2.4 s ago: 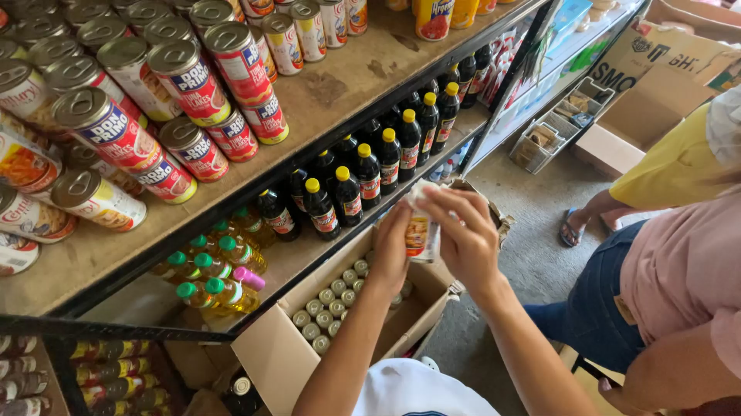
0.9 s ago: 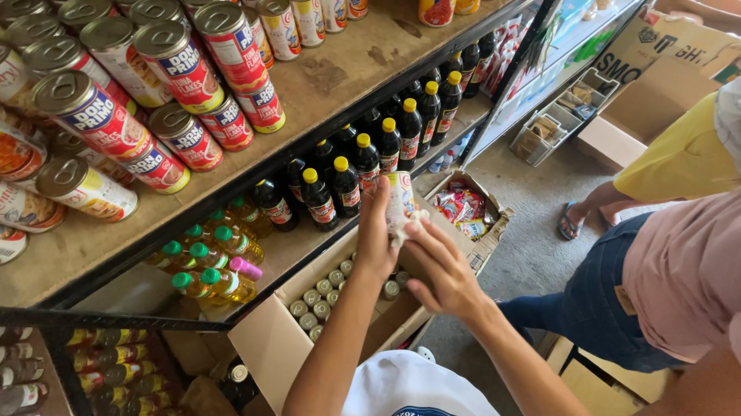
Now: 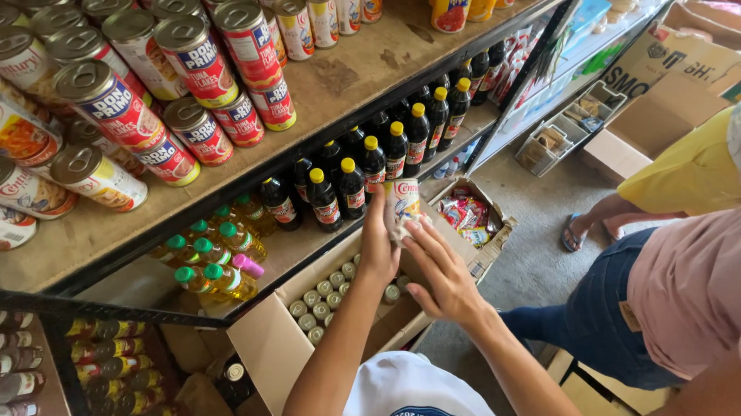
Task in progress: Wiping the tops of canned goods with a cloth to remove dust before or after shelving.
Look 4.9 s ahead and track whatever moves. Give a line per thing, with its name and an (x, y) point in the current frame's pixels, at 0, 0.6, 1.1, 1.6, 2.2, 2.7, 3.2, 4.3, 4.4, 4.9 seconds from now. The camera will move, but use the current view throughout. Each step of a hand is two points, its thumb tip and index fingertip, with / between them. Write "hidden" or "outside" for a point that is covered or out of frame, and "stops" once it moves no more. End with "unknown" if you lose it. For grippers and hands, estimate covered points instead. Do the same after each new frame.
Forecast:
white Century tuna can: (402, 206) (418, 221) (413, 225) (413, 225) (406, 209) (413, 204) (423, 200) (422, 214) (410, 207) (434, 222)
small white cloth: (402, 230) (418, 187) (416, 192) (413, 196) (403, 233) (407, 215) (413, 209) (433, 197) (416, 225) (467, 190)
left hand: (380, 187)/(407, 179) (410, 193)/(421, 200) (406, 194)/(417, 190) (407, 193)/(419, 195) (392, 188)/(399, 196) (395, 184)/(419, 186) (407, 181)/(426, 186) (411, 183)/(430, 185) (389, 181)/(420, 183) (465, 244)/(440, 192)
right hand: (405, 289)/(402, 239) (421, 250)/(418, 192) (417, 258)/(416, 202) (416, 262)/(414, 206) (402, 296)/(399, 241) (416, 275)/(406, 225) (417, 277)/(410, 225) (430, 261)/(426, 206) (416, 284)/(416, 231) (486, 205)/(472, 190)

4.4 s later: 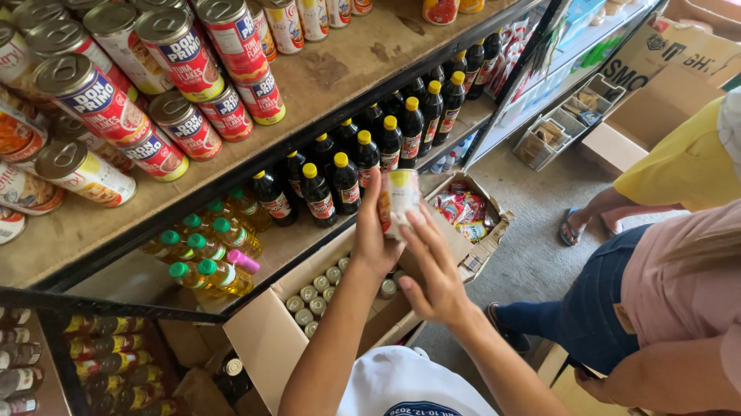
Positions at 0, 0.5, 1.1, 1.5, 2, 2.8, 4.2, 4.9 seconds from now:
white Century tuna can: (399, 202) (421, 217) (418, 228) (405, 223) (400, 214) (408, 215) (412, 216) (423, 237)
small white cloth: (402, 221) (453, 185) (419, 205) (406, 220) (411, 206) (421, 205) (417, 220) (431, 218)
left hand: (377, 176)/(410, 178) (452, 239)/(427, 187) (435, 242)/(423, 201) (430, 239)/(415, 202) (422, 229)/(409, 190) (421, 230)/(413, 192) (425, 235)/(416, 198) (435, 254)/(427, 216)
right hand: (402, 280)/(402, 226) (473, 200)/(458, 185) (427, 217)/(419, 216) (420, 235)/(407, 233) (416, 219)/(409, 213) (426, 217)/(421, 211) (426, 231)/(417, 229) (433, 230)/(428, 222)

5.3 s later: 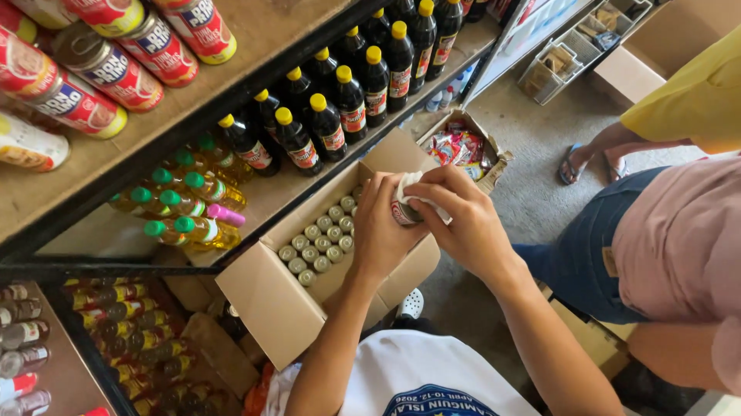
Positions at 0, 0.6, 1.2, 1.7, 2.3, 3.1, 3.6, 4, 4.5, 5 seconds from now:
white Century tuna can: (405, 207) (425, 216) (500, 304) (386, 209) (344, 210) (347, 194) (355, 204) (368, 203) (366, 203) (360, 198)
small white cloth: (413, 188) (463, 216) (545, 287) (410, 255) (366, 242) (353, 235) (382, 231) (393, 224) (377, 241) (390, 240)
left hand: (427, 218)/(409, 183) (461, 242)/(426, 201) (501, 261)/(520, 272) (364, 206)/(382, 189) (324, 210)/(340, 197) (324, 195)/(354, 189) (322, 196)/(352, 191) (335, 196)/(365, 192) (340, 198)/(365, 191) (341, 196)/(348, 188)
right hand: (412, 198)/(406, 192) (470, 229)/(464, 221) (510, 366)/(541, 293) (426, 265)/(418, 254) (376, 240)/(366, 239) (366, 236)/(355, 235) (383, 237)/(377, 232) (399, 227)/(393, 225) (388, 243)/(386, 242) (392, 249)/(390, 245)

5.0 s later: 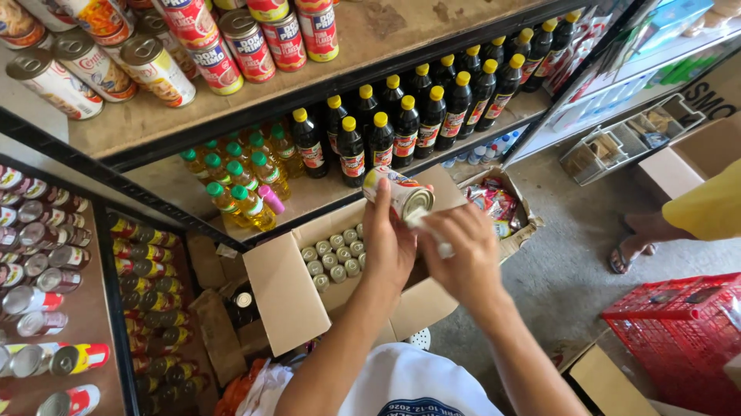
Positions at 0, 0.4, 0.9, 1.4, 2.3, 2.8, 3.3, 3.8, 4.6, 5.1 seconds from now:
white Century tuna can: (398, 193) (403, 197) (393, 209) (401, 220) (419, 239) (388, 250) (382, 269) (384, 266) (384, 266) hidden
small white cloth: (419, 220) (415, 226) (395, 234) (400, 247) (427, 277) (407, 289) (386, 300) (383, 293) (423, 257) (467, 88)
left hand: (386, 181)/(392, 180) (390, 185)/(398, 178) (366, 194)/(407, 209) (387, 207)/(410, 205) (442, 262)/(422, 218) (398, 267)/(390, 241) (381, 282)/(382, 263) (375, 279)/(369, 272) (399, 201)/(399, 190) (426, 16)/outside
right hand: (419, 229)/(418, 224) (419, 233)/(416, 228) (395, 300)/(399, 242) (394, 325)/(404, 250) (439, 261)/(426, 230) (407, 277)/(401, 272) (386, 287)/(387, 284) (387, 281)/(389, 278) (427, 239)/(419, 236) (458, 78)/(446, 81)

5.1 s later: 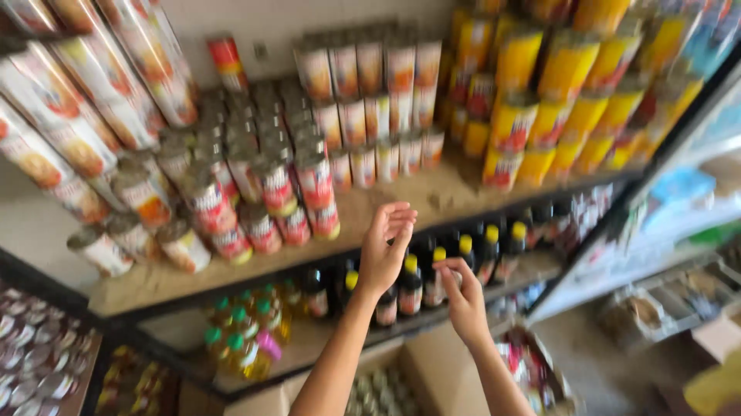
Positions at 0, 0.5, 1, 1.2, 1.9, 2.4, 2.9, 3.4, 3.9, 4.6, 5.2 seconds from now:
small white cloth: (455, 278) hidden hidden hidden outside outside outside outside outside outside outside
white Century tuna can: (401, 67) (401, 67) (400, 54) (420, 119) (415, 408) outside outside outside outside outside outside
left hand: (408, 223)/(408, 208) (401, 83)/(388, 66) (410, 67)/(387, 45) (432, 128)/(399, 102) (398, 390)/(424, 379) outside outside outside outside outside outside
right hand: (445, 268)/(435, 268) (412, 202)/(414, 199) (418, 206)/(416, 207) (419, 206)/(427, 203) outside outside outside outside outside outside outside

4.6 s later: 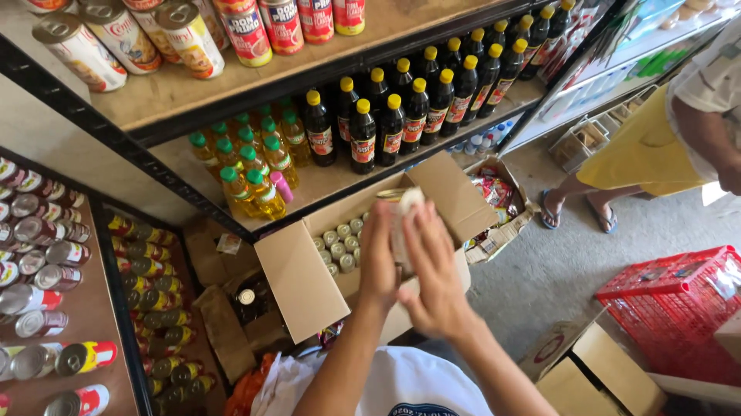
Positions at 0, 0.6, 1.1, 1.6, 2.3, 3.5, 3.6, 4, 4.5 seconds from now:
small white cloth: (411, 201) (398, 212) (412, 192) (409, 191) (414, 185) (409, 196) (418, 182) (411, 183) (419, 180)
left hand: (384, 205)/(403, 210) (378, 209)/(383, 221) (400, 200)/(411, 190) (371, 197)/(396, 197) (413, 201)/(424, 201) (388, 203)/(406, 196) (406, 193)/(410, 179) (394, 198)/(397, 195) (396, 203)/(399, 195)
right hand: (398, 301)/(405, 223) (387, 302)/(392, 232) (401, 272)/(414, 196) (389, 284)/(404, 211) (408, 278)/(409, 200) (382, 302)/(400, 215) (402, 280)/(417, 197) (410, 272)/(408, 196) (420, 262)/(420, 196)

